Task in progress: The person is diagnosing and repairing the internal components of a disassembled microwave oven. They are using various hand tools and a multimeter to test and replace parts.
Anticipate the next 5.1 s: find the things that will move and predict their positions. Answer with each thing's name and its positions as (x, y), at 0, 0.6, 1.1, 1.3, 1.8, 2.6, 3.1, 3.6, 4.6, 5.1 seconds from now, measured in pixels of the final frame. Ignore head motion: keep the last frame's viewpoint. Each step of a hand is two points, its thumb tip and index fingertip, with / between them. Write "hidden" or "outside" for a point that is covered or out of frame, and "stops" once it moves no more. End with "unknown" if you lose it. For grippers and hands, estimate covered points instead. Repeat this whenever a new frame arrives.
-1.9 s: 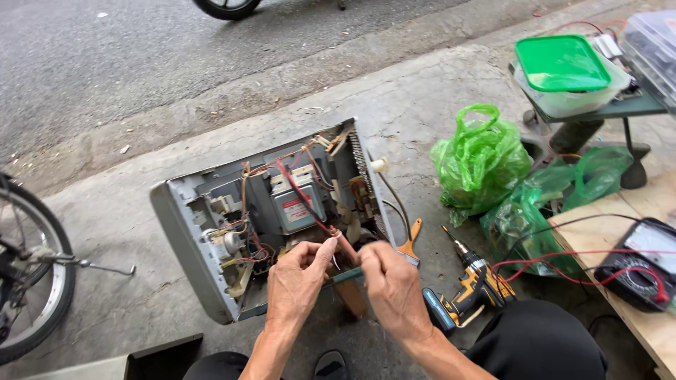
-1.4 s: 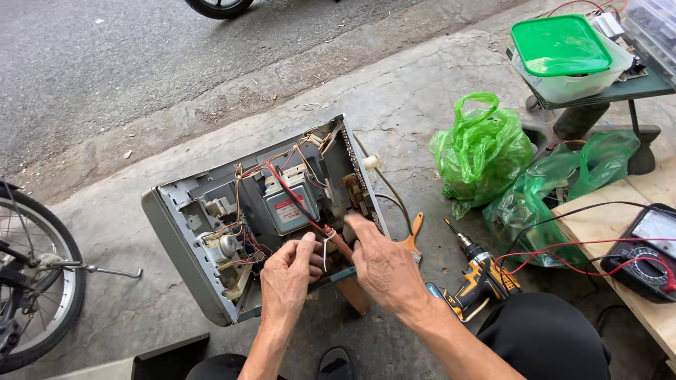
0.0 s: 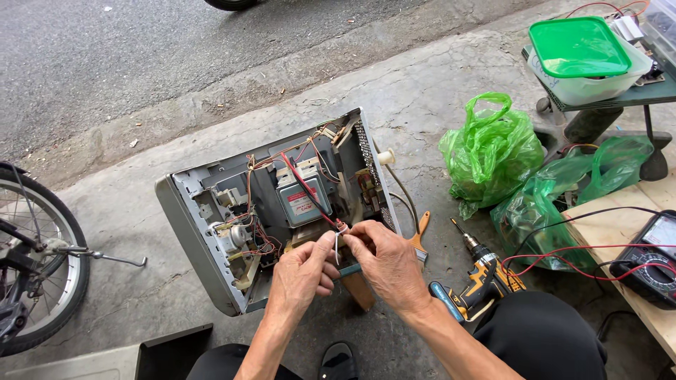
white cable tie: (337, 245) (336, 240) (338, 239) (338, 238) (332, 242) (334, 236) (335, 238) (336, 238) (326, 255) (333, 245)
red wire with pink sleeve: (342, 227) (342, 227) (341, 227) (341, 226) (342, 228) (340, 229) (340, 229) (340, 229) (351, 238) (351, 238)
left hand: (332, 234)/(338, 261) (336, 252)/(341, 267) (341, 251)/(338, 270) (340, 253)/(338, 271) (324, 241)/(332, 276) (333, 244)/(334, 253) (336, 244)/(337, 262) (334, 248)/(333, 265) (301, 235)/(317, 248) (330, 227)/(332, 242)
right hand: (347, 239)/(349, 239) (341, 239)/(351, 241) (343, 237)/(352, 240) (343, 237)/(351, 240) (343, 236)/(353, 240) (341, 239)/(340, 221) (338, 236)/(340, 221) (337, 237)/(338, 225) (420, 224)/(404, 199) (428, 224)/(414, 192)

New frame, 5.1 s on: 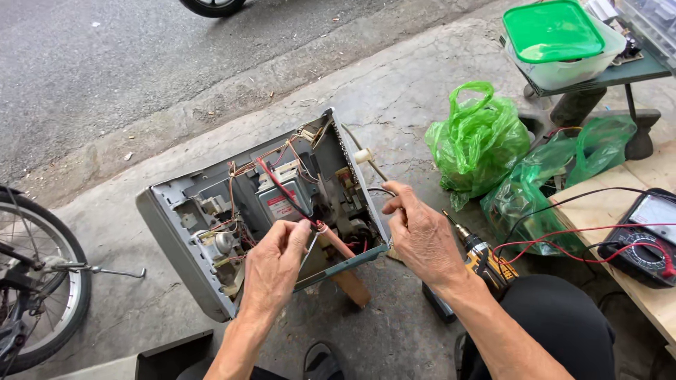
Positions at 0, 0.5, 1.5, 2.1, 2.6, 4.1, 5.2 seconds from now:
white cable tie: (311, 246) (320, 232) (320, 231) (319, 231) (318, 230) (316, 240) (316, 239)
left hand: (305, 228)/(309, 243) (321, 240)/(317, 226) (320, 247)/(317, 228) (320, 251)/(318, 227) (320, 252)/(318, 228) (312, 251)/(306, 242) (314, 252)/(308, 249)
right hand: (404, 218)/(387, 188) (393, 240)/(382, 238) (370, 260)/(356, 246) (369, 264)/(362, 243) (368, 262)/(361, 245) (346, 234)/(336, 196) (352, 239)/(367, 246)

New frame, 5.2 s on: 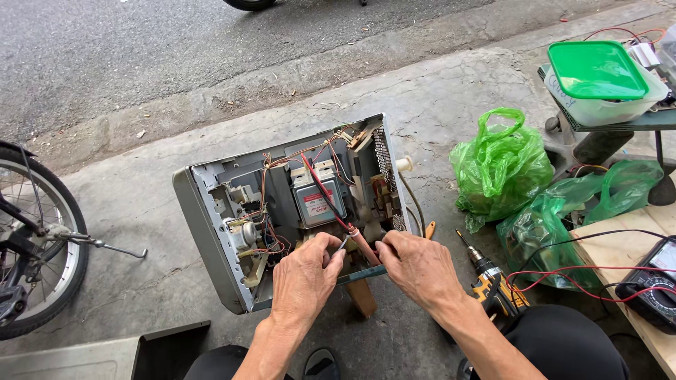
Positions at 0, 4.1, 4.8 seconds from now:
red-handled cutting pliers: hidden outside (386, 256)
left hand: (341, 254)/(335, 251) (376, 240)/(373, 229) (347, 238)/(345, 236)
right hand: (380, 247)/(394, 256) outside (380, 272)/(397, 291)

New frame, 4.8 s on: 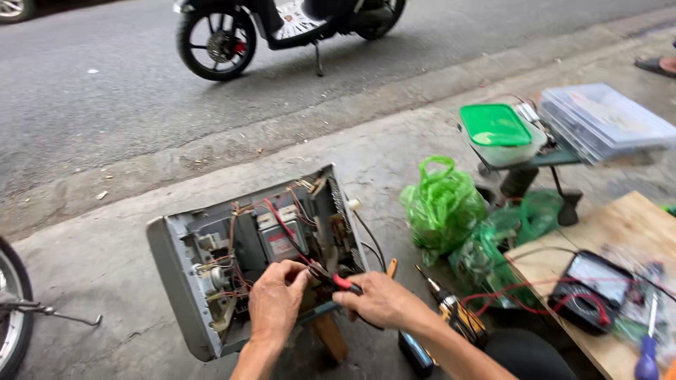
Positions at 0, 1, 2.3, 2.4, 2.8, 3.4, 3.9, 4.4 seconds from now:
left hand: (306, 271)/(305, 270) (303, 277)/(308, 279) (301, 278)/(305, 280) (301, 277)/(305, 279) (302, 278)/(304, 280) (302, 277)/(304, 278) (303, 278)/(305, 277) (300, 285)/(301, 288)
right hand: (335, 296)/(351, 313) (339, 298)/(350, 307) (330, 297)/(340, 307) (330, 297)/(340, 307) (327, 297)/(343, 304) (322, 298)/(335, 307) (324, 300)/(337, 309) (323, 301)/(345, 302)

